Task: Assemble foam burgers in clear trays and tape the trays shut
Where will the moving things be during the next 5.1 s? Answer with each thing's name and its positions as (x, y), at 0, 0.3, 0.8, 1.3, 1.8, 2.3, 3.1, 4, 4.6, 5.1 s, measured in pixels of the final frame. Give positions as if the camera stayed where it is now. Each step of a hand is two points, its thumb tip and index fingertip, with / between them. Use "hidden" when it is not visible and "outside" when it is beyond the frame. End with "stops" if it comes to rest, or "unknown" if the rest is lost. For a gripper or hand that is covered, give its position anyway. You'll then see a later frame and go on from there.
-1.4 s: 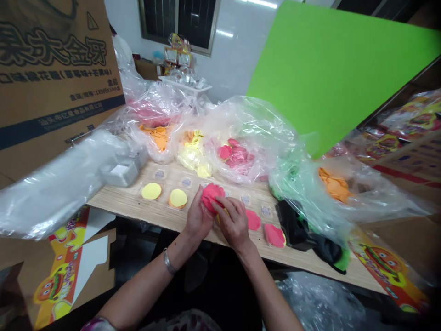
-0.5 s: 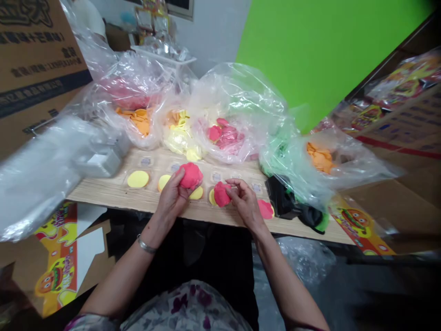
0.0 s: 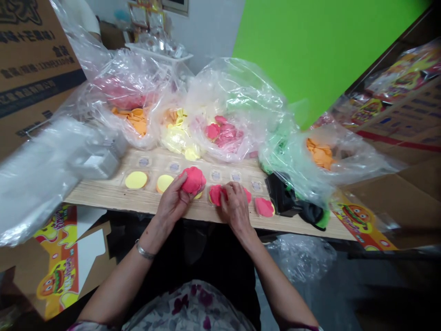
red foam slice stack: (194, 180) (198, 181) (197, 187) (162, 183) (168, 185) (172, 178) (129, 189) (127, 174) (134, 180) (136, 176)
left hand: (187, 173)/(192, 169) (185, 172)/(197, 169) (188, 175)/(199, 175) (159, 182)/(155, 170) (158, 179)/(162, 172) (159, 174)/(166, 166) (129, 189)/(125, 176) (121, 179)/(114, 165) (126, 177)/(126, 165) (133, 186)/(145, 182)
right hand: (225, 193)/(219, 189) (216, 193)/(215, 193) (205, 181)/(203, 181) (198, 179)/(199, 174) (197, 184)/(196, 184) (177, 183)/(183, 185) (168, 180)/(167, 177) (130, 168)/(140, 169) (146, 175)/(147, 175) (142, 180)/(143, 183)

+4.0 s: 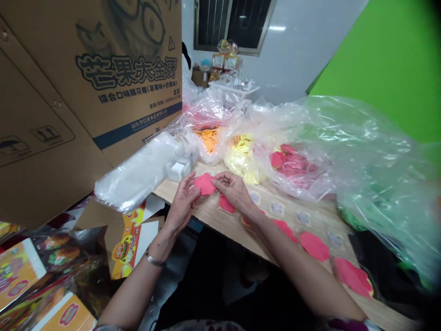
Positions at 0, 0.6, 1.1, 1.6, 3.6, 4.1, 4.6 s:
left hand: (201, 187)/(196, 173) (198, 185)/(199, 175) (203, 194)/(212, 193) (200, 193)/(211, 188) unknown
right hand: (209, 180)/(213, 181) (210, 187)/(210, 186) (207, 191)/(206, 193) (209, 193)/(207, 194) outside (431, 208)/(438, 193) (439, 212)/(437, 201)

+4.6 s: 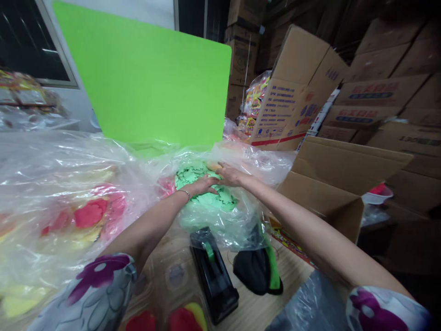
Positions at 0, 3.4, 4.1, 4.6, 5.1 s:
right hand: (218, 184)/(216, 175) (191, 320)/(186, 309) (185, 324)/(186, 312) (203, 320)/(200, 324) outside

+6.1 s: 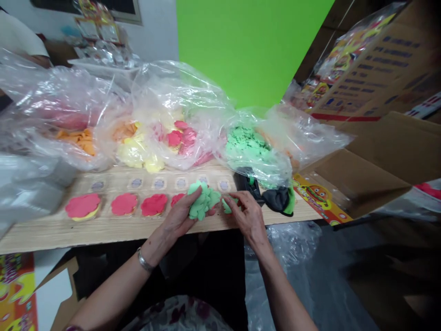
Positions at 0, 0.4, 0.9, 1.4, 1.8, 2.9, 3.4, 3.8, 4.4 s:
bunch of green foam lettuce: (203, 200) (184, 201) (174, 203) (178, 202) (148, 220) (146, 201) (137, 211) (118, 210) (124, 214)
green foam lettuce piece: hidden (214, 194) (206, 198) (201, 200) (195, 202) stops
green foam lettuce piece: hidden hidden hidden hidden (181, 187) hidden (155, 210) stops
green foam lettuce piece: hidden hidden hidden hidden hidden hidden (146, 194) (146, 194) (158, 188)
left hand: (203, 188)/(210, 190) (188, 190)/(194, 190) (169, 188)/(183, 191) (173, 186)/(190, 187) (160, 210)/(159, 197) (136, 188)/(142, 185) (136, 194)/(141, 188) (127, 196)/(128, 192) (137, 207)/(140, 205)
right hand: (225, 199)/(225, 196) (218, 188)/(217, 188) (211, 194)/(211, 191) (183, 185)/(184, 187) (187, 183)/(188, 185) (143, 208)/(148, 199) (151, 187)/(155, 186) (149, 193)/(154, 182) (163, 190)/(163, 186)

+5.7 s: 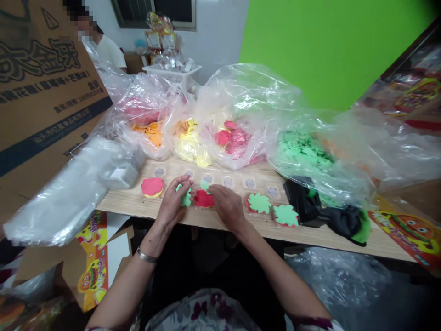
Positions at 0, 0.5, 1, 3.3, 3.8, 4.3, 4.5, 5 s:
green foam lettuce piece: (205, 188) (199, 195) hidden (204, 199) stops
green foam lettuce piece: hidden hidden hidden hidden hidden (316, 136) (252, 157) (165, 195)
left hand: (192, 182)/(190, 176) (183, 186)/(183, 182) (170, 179)/(176, 172) unknown
right hand: (213, 195)/(206, 192) (202, 206)/(196, 198) (182, 188)/(186, 189) (305, 149)/(308, 147) (323, 142)/(326, 142) (333, 130)/(332, 138) (269, 159)/(262, 165) (170, 187)/(173, 186)

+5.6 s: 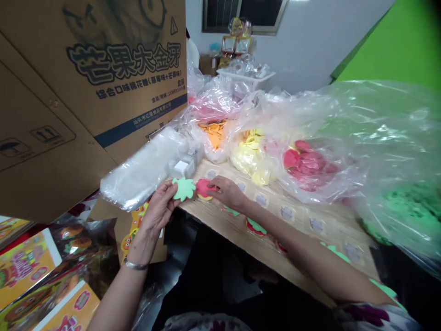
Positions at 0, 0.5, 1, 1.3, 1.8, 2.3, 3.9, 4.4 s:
green foam lettuce piece: (184, 188) (184, 204) (187, 202) (192, 197) (205, 189) (205, 189) hidden hidden
left hand: (181, 185)/(180, 182) (179, 199)/(181, 195) (182, 197)/(183, 193) (187, 192)/(187, 188) (204, 185)/(201, 179) (203, 191)/(202, 180) (332, 131)/(339, 137) unknown

